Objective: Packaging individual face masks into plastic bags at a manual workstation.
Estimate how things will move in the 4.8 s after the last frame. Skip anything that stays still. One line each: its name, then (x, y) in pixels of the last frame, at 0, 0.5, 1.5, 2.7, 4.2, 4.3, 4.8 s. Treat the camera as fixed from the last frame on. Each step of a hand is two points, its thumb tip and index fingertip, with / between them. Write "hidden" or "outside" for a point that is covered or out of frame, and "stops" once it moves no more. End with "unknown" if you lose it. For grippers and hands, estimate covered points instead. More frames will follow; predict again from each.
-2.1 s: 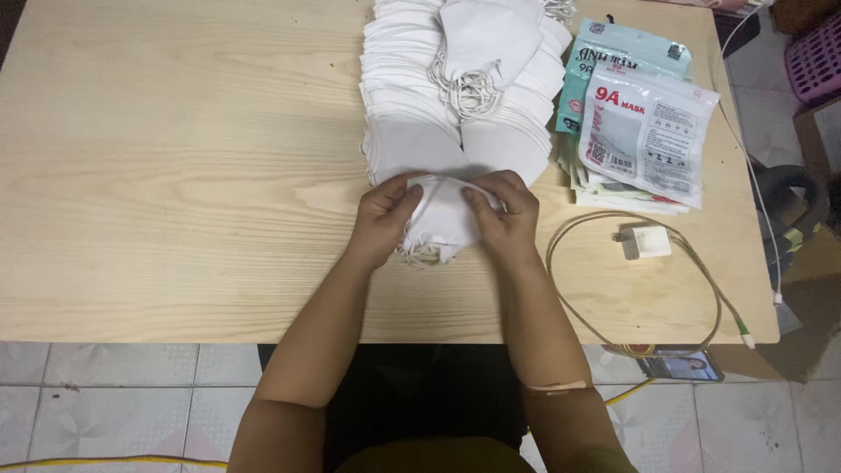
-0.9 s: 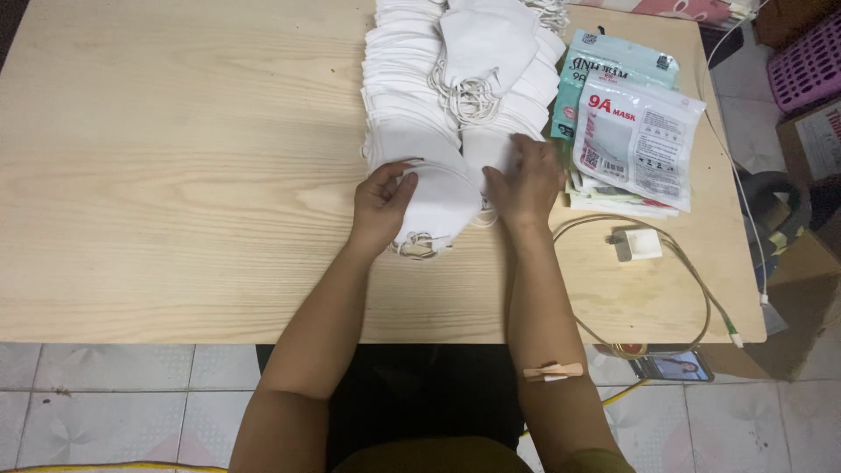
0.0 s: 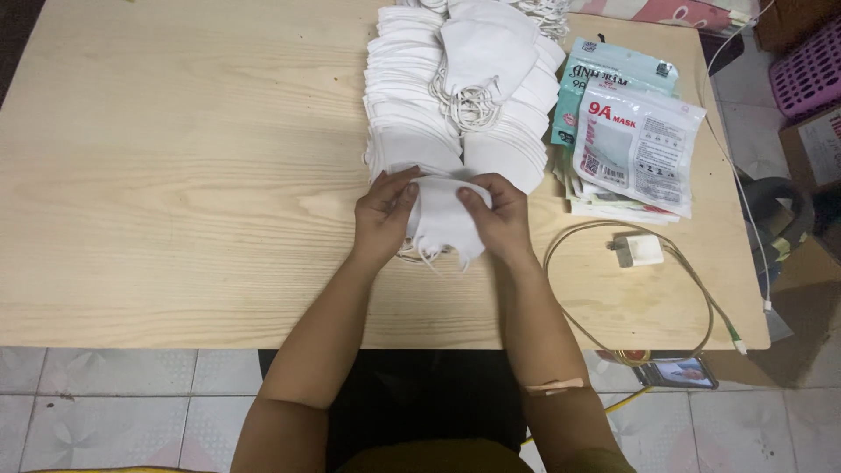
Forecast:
left hand: (414, 185)/(419, 177) (408, 185)/(415, 171) (395, 182)/(401, 173) (400, 183)/(408, 175) (408, 184)/(423, 171) (415, 186)/(430, 174) (415, 189)/(424, 171)
right hand: (462, 192)/(466, 187) (465, 185)/(460, 188) (529, 166)/(535, 171) (540, 163)/(549, 159) (460, 204)/(468, 201) (457, 203)/(465, 202) (459, 199)/(470, 181)

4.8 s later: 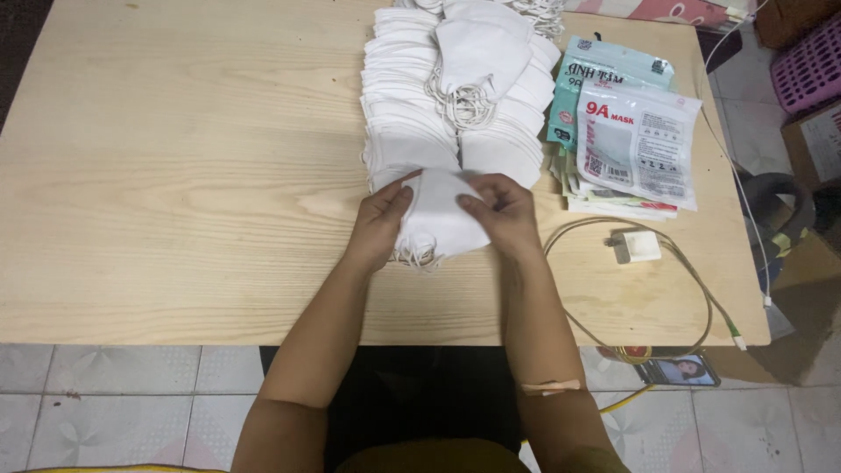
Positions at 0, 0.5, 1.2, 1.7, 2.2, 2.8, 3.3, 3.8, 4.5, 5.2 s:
stack of white face masks: (440, 217) (439, 224) (335, 206) (422, 217) (428, 208) (430, 213) (431, 210) (430, 195) (431, 204) (435, 200)
white face mask: hidden hidden (501, 163) (485, 165) (499, 171) (437, 216) hidden hidden hidden hidden
white face mask: hidden hidden hidden hidden hidden hidden (503, 161) (491, 168) (442, 210) hidden
left hand: (410, 187)/(419, 170) (420, 196)/(427, 175) (329, 172)/(336, 157) (389, 186)/(396, 166) (394, 180)/(402, 171) (394, 181)/(406, 168) (405, 184)/(413, 169) (398, 171)/(406, 157) (398, 172)/(414, 161) (408, 177)/(414, 160)
right hand: (453, 197)/(464, 179) (448, 203)/(456, 197) (414, 210)/(432, 178) (494, 178)/(513, 147) (530, 165)/(542, 162) (454, 197)/(461, 186) (453, 185)/(457, 172) (500, 166)/(511, 161) (447, 195)/(458, 184) (474, 171)/(487, 159)

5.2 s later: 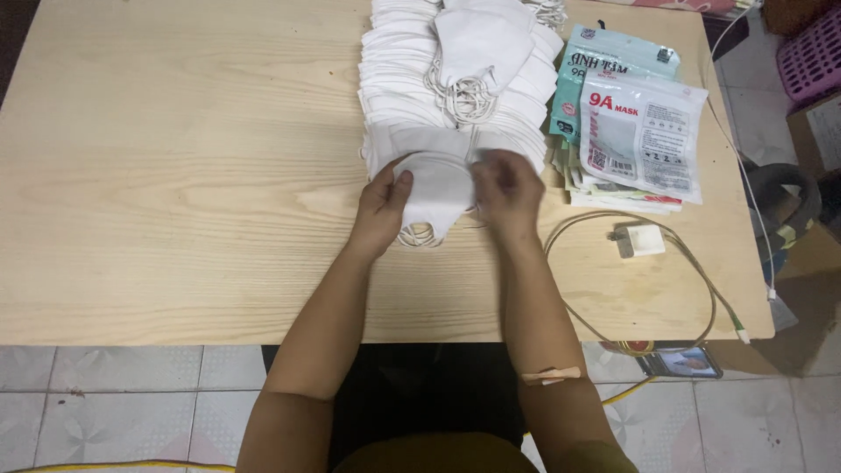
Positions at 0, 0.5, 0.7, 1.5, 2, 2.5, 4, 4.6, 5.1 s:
white face mask: hidden hidden hidden hidden (491, 166) (441, 200) hidden hidden hidden
white face mask: hidden hidden hidden hidden hidden hidden (490, 164) (442, 207) hidden
left hand: (406, 172)/(412, 154) (404, 183)/(421, 176) (407, 183)/(415, 166) (407, 176)/(412, 167) (399, 166)/(407, 157) (398, 167)/(411, 157) (403, 167)/(410, 153) (404, 173)/(417, 159) (412, 176)/(421, 160)
right hand: (473, 165)/(487, 152) (508, 165)/(521, 154) (523, 160)/(525, 158) (476, 164)/(478, 153) (503, 169)/(516, 163) (449, 195)/(464, 161) (501, 168)/(512, 162) (450, 189)/(457, 176) (483, 166)/(482, 158)

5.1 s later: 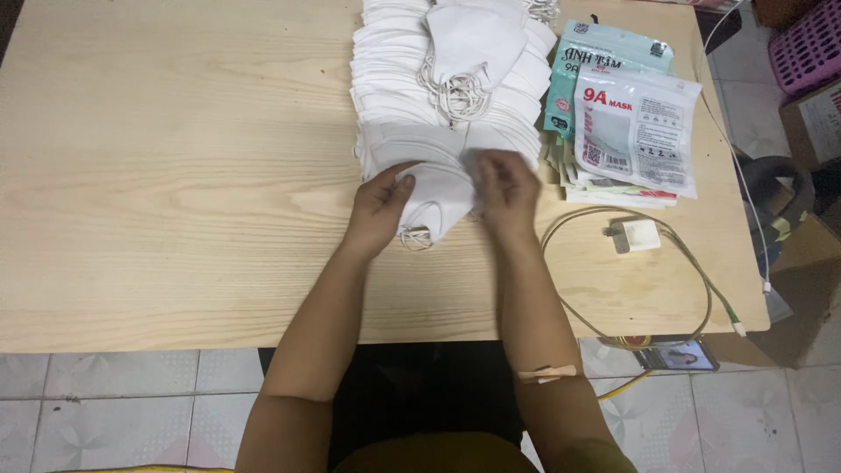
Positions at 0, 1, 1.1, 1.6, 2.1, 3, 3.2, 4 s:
stack of white face masks: (435, 200) (426, 200) (428, 202) (416, 183) (356, 163) (422, 187) stops
white face mask: hidden hidden hidden hidden (503, 157) (489, 157) (498, 161) (431, 189)
left hand: (407, 175)/(416, 158) (394, 164)/(409, 157) (394, 166)/(410, 161) (371, 162)/(377, 153) (313, 148)/(322, 137) (385, 161)/(393, 152) (384, 161)/(393, 148) (394, 164)/(404, 147)
right hand: (479, 163)/(477, 155) (451, 185)/(460, 171) (449, 186)/(455, 174) (473, 161)/(466, 157) (419, 188)/(440, 147) (506, 163)/(523, 147) (518, 144)/(529, 153) (442, 179)/(454, 173)

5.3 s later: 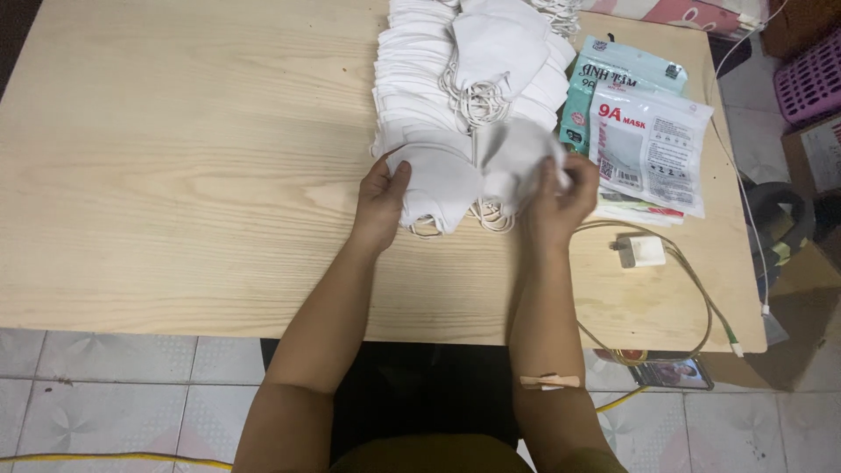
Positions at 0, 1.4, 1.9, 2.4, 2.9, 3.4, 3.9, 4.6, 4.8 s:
stack of white face masks: (436, 187) (443, 194) (444, 193) (445, 197) (457, 181) (447, 190) (457, 194) (463, 185) (484, 191)
white face mask: hidden hidden hidden hidden (513, 153) (520, 183) (461, 195) hidden hidden
left hand: (406, 161)/(413, 145) (413, 169)/(384, 126) (418, 175)/(424, 161) (422, 171)/(428, 164) (429, 161)/(427, 177) (431, 172)/(430, 178) (445, 173)/(449, 175) (437, 171)/(426, 188) (465, 180)/(460, 172)
right hand: (550, 160)/(563, 163) (519, 170)/(540, 160) (541, 163)/(560, 164) (478, 175)/(489, 167) (522, 162)/(533, 158) (534, 184)/(550, 171) (466, 191)/(479, 175) (507, 181)/(546, 157) (504, 182)/(535, 163)

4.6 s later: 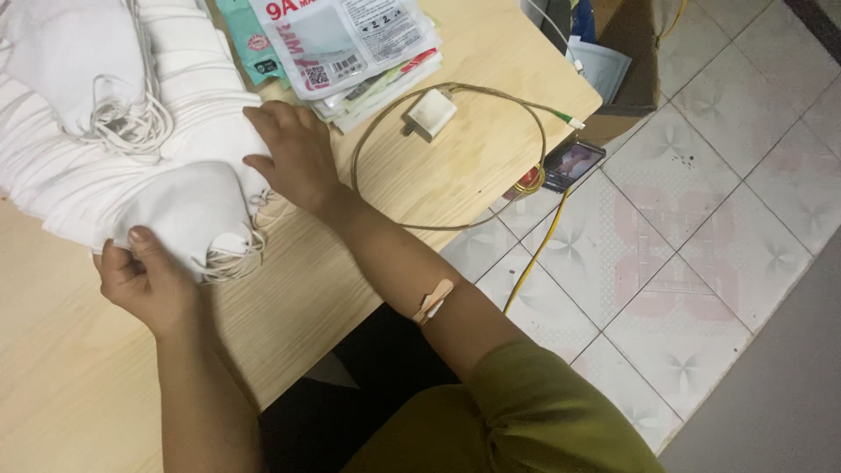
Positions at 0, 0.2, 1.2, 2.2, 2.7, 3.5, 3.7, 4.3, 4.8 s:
stack of white face masks: (187, 214) (188, 215) (171, 222) (198, 240) (200, 243) (198, 260) (212, 257) (15, 320) (91, 266)
white face mask: (223, 139) (222, 146) (160, 148) hidden hidden hidden hidden hidden hidden
left hand: (134, 233)/(151, 252) (140, 233)/(143, 221) (125, 244)/(144, 246) (151, 234)/(177, 219) (113, 235)/(166, 226) (142, 236)/(189, 247) (170, 234)/(204, 240) outside (9, 289)/(28, 267)
right hand: (245, 161)/(247, 109) (243, 165)/(248, 122) (219, 133)/(212, 94) (178, 215)/(171, 198) (201, 201)/(199, 196) (177, 227)/(162, 225) (176, 230)/(165, 226) (179, 221)/(146, 179) (181, 177)/(179, 169)

